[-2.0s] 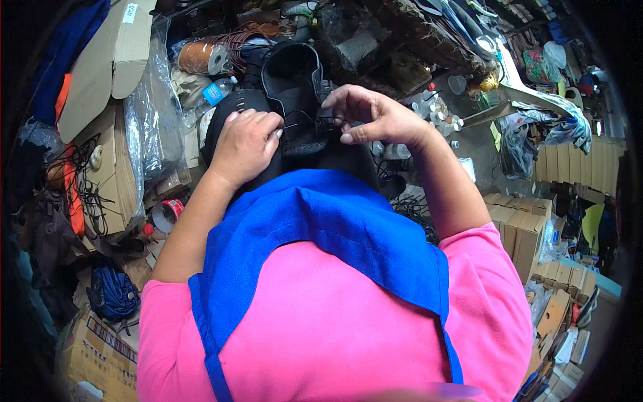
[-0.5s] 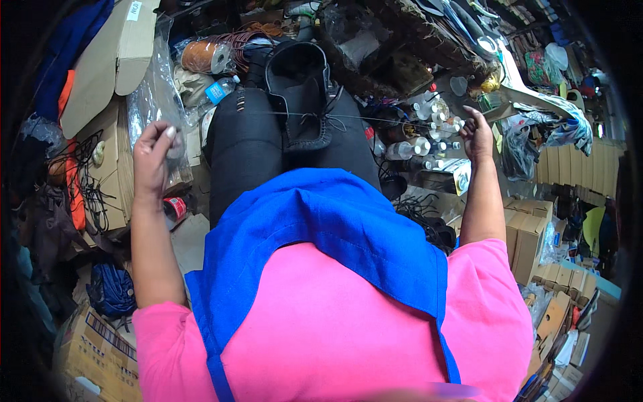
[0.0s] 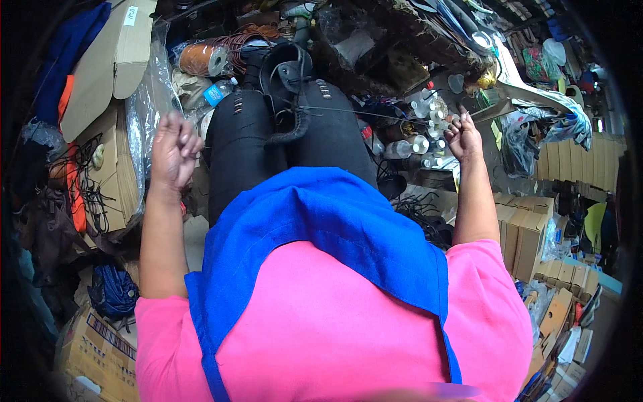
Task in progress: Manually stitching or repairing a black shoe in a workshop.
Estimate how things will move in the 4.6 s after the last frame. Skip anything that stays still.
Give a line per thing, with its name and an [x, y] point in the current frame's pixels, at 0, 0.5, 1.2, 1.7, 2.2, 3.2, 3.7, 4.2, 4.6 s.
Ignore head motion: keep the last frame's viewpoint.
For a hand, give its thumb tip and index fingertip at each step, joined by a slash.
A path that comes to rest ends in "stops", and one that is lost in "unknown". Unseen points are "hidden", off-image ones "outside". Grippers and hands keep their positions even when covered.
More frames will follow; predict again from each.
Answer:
dark stitching thread: [327, 110] [321, 120] [313, 112] [299, 119] [308, 118] [332, 126] [328, 131] [329, 119] [317, 114]
stitching awl: hidden hidden hidden hidden hidden [360, 103] [343, 126] [384, 119] [431, 124]
left hand: [170, 111]/[175, 123] [166, 115]/[169, 115] [306, 120]/[303, 115] [229, 161]/[222, 148] [236, 148]/[227, 117] [302, 128]/[296, 83] [314, 141]/[308, 97] [234, 148]/[226, 125] [207, 160]/[199, 155]
right hand: [462, 111]/[457, 103] [473, 128]/[469, 120] [310, 127]/[322, 96] [327, 120]/[330, 119] [348, 98]/[345, 92] [365, 108]/[358, 101] [353, 135]/[346, 129] [414, 107]/[412, 124] [445, 129]/[451, 127]

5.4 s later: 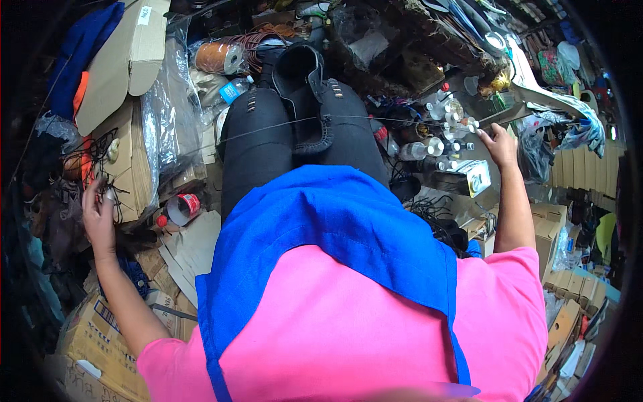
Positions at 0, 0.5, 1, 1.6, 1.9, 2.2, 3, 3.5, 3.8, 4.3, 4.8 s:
black leather shoe: [304, 100] [309, 99] [313, 99] [314, 98] [313, 97] [316, 101] [301, 101] [301, 101] [301, 101] [318, 103] [315, 100]
stitching awl: [395, 112] [353, 103] [342, 110] [335, 115] [353, 115] [367, 114] [406, 116] hidden hidden hidden hidden
left hand: [108, 192]/[101, 179] [315, 110]/[307, 72] [317, 116]/[322, 99] [316, 119]/[324, 111] [313, 122]/[325, 115] [312, 115]/[318, 107] [215, 103]/[213, 121] [184, 94]/[193, 115] [281, 61]/[262, 54] [333, 105]/[336, 88] [327, 106]/[321, 95]
right hand: [481, 129]/[489, 133] [364, 104]/[357, 100] [353, 109]/[345, 108] [356, 121]/[337, 114] [352, 125]/[342, 121] [342, 122]/[341, 120] [420, 108]/[414, 107] [401, 133]/[402, 138] [419, 122]/[406, 122] [412, 126]/[415, 116] [338, 136]/[345, 133]

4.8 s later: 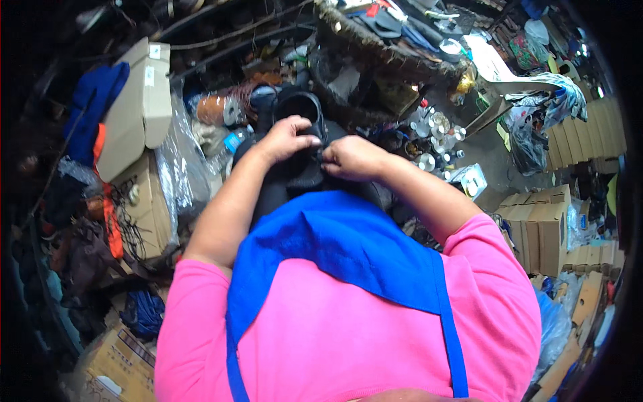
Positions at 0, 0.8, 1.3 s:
right hand: [329, 169]/[334, 166] [354, 163]/[337, 152] [348, 161]/[336, 153]

